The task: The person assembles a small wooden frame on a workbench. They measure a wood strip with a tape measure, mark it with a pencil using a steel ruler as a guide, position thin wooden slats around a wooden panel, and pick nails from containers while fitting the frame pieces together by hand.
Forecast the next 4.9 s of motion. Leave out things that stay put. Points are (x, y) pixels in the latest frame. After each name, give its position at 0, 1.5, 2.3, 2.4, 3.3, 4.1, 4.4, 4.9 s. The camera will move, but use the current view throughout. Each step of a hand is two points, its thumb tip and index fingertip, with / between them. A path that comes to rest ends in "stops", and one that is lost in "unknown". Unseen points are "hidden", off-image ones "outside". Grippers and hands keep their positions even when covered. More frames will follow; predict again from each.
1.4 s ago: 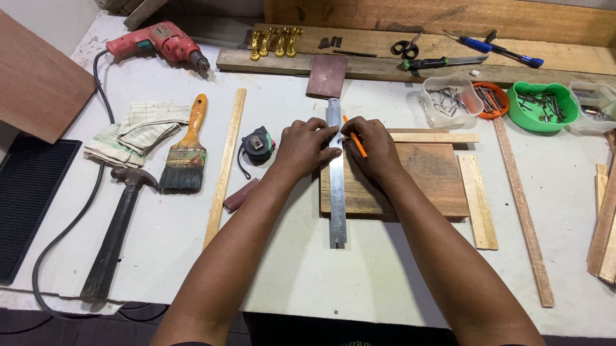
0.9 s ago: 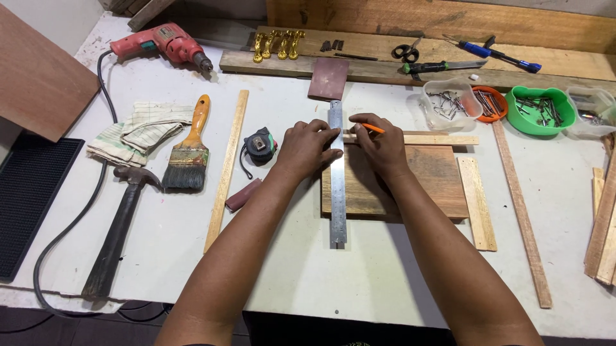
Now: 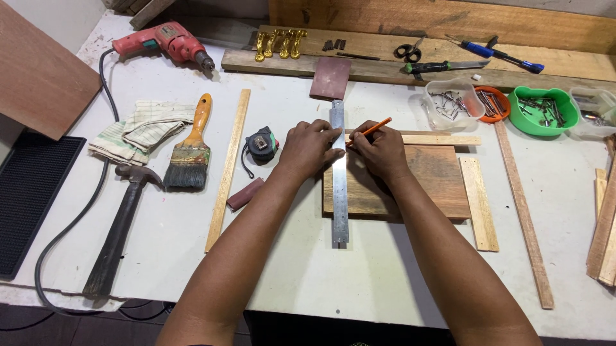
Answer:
orange pencil: (370, 130) (348, 141) (376, 111) (375, 110) (387, 108) stops
steel ruler: (339, 175) (337, 174) (330, 187) (330, 187) (338, 172) (329, 171) (310, 170) (290, 175)
left hand: (343, 156)/(339, 132) (344, 164)/(333, 137) (361, 108)/(361, 111) (359, 105)/(359, 109) (347, 151)/(331, 140) (342, 155)/(315, 131) (322, 152)/(294, 131) (298, 152)/(285, 138)
right hand: (355, 133)/(353, 136) (350, 151)/(352, 139) (386, 115)/(381, 111) (383, 113)/(381, 109) (352, 148)/(355, 143) (344, 152)/(342, 142) (323, 152)/(319, 142) (308, 153)/(303, 150)

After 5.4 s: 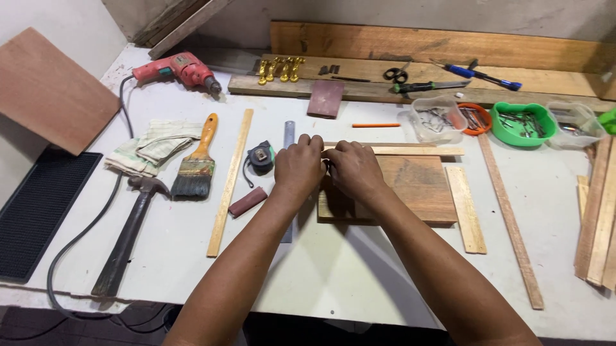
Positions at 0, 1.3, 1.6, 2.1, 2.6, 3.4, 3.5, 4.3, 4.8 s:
long thin wood strip: (385, 151) (371, 151) (374, 150) (354, 146) (354, 146) (354, 146) (354, 146) (348, 144) (347, 143)
short wooden slat: (461, 210) (461, 210) (461, 210) (461, 210) (447, 214) (441, 207) (439, 201) (429, 191) (425, 186)
left hand: (319, 160)/(315, 149) (354, 156)/(356, 152) (371, 154)/(365, 145) (446, 188)/(444, 174) (454, 197)/(451, 176) (454, 154)/(453, 139) (446, 149)/(441, 136) (409, 149)/(410, 145) (414, 151)/(414, 142)
right hand: (332, 163)/(325, 157) (378, 156)/(376, 147) (384, 155)/(382, 142) (459, 186)/(460, 173) (468, 193)/(465, 186) (449, 169)/(444, 160) (444, 165)/(441, 155) (427, 158)/(430, 152) (425, 154)/(426, 149)

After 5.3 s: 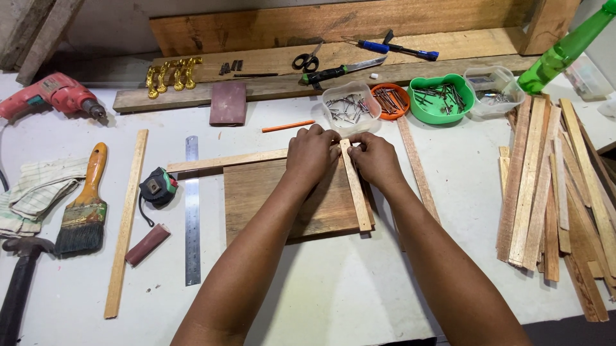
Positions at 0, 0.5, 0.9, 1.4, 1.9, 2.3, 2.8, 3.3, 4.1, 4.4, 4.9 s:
black and green tape measure: (158, 186) (158, 186) (158, 186) (158, 186) (169, 187) (141, 187) (226, 144) (337, 131) (304, 140) stops
left hand: (339, 151)/(335, 140) (338, 151)/(334, 139) (339, 152)/(335, 139) (307, 153)/(303, 135) (189, 190)/(162, 166) (166, 197)/(139, 175) (233, 148)/(239, 134) (358, 132)/(344, 131) (321, 139)/(306, 139) (316, 141)/(300, 141) (317, 141)/(300, 140)
right hand: (348, 150)/(352, 141) (348, 149)/(353, 140) (349, 149)/(353, 140) (309, 147)/(312, 132) (182, 183)/(184, 172) (156, 188)/(157, 179) (252, 138)/(250, 134) (356, 129)/(355, 125) (357, 139)/(357, 137) (355, 140)/(353, 137) (352, 140)/(350, 137)

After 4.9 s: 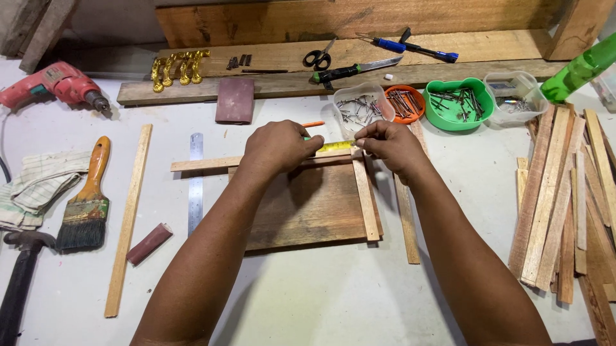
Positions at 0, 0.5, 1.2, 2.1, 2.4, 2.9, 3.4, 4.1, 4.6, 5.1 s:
black and green tape measure: (305, 141) (218, 148) (79, 256) (66, 273) stops
left hand: (321, 143)/(303, 140) (224, 151)/(219, 157) (73, 287)/(42, 257) (160, 206)/(146, 177) (274, 168)/(271, 145) (340, 112)/(344, 105) (340, 97)/(338, 95) (344, 97)/(340, 97) (351, 92)/(353, 77) (361, 89)/(350, 73)
right hand: (359, 143)/(356, 139) (235, 151)/(231, 147) (52, 260)/(47, 254) (156, 193)/(152, 184) (275, 156)/(278, 151) (363, 119)/(364, 113) (360, 107)/(366, 102) (359, 106)/(363, 96) (363, 102)/(368, 89) (363, 95)/(363, 85)

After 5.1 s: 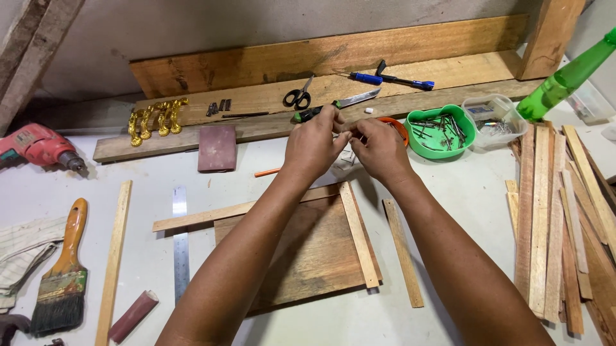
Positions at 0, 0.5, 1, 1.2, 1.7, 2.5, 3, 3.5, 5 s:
small metal nail: (347, 135) (342, 180) (341, 180) (341, 181) (342, 182) (340, 185) (340, 185) (339, 186) hidden
left hand: (349, 134)/(336, 120) (350, 202)/(336, 173) (352, 202)/(338, 176) (353, 204)/(340, 177) (353, 203)/(340, 178) (352, 204)/(338, 178) (349, 203)/(338, 178) (347, 202)/(336, 177) (252, 227)/(243, 205)
right hand: (351, 140)/(350, 130) (345, 180)/(347, 174) (343, 179)/(346, 173) (343, 180)/(345, 174) (344, 182)/(346, 176) (343, 183)/(347, 178) (344, 184)/(347, 178) (340, 183)/(345, 178) (245, 213)/(249, 207)

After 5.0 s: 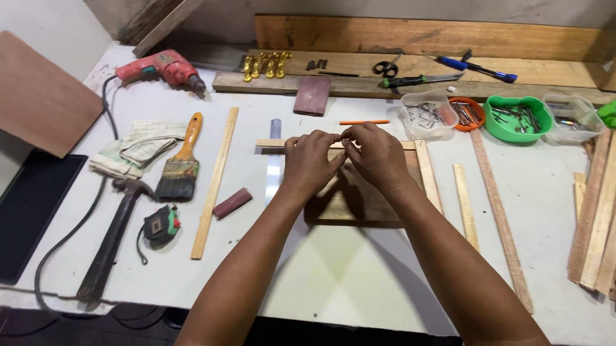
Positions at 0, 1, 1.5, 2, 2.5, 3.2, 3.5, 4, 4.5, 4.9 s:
claw hammer with black handle: (114, 234) (114, 234) (110, 228) (84, 193) (114, 163) (303, 123) (389, 126) (470, 150) (473, 157) (472, 160)
left hand: (344, 157)/(339, 138) (142, 214)/(127, 196) (125, 240)/(110, 226) (108, 220)/(83, 203) (106, 161)/(115, 144) (292, 113)/(294, 94) (378, 110)/(383, 97) (431, 150)/(426, 130) (431, 157)/(421, 138) (431, 158)/(422, 139)
right hand: (344, 142)/(348, 138) (135, 203)/(130, 195) (112, 223)/(112, 214) (90, 206)/(84, 183) (126, 176)/(104, 140) (305, 125)/(303, 100) (389, 126)/(391, 99) (458, 152)/(467, 133) (463, 163)/(465, 133) (464, 166)/(463, 137)

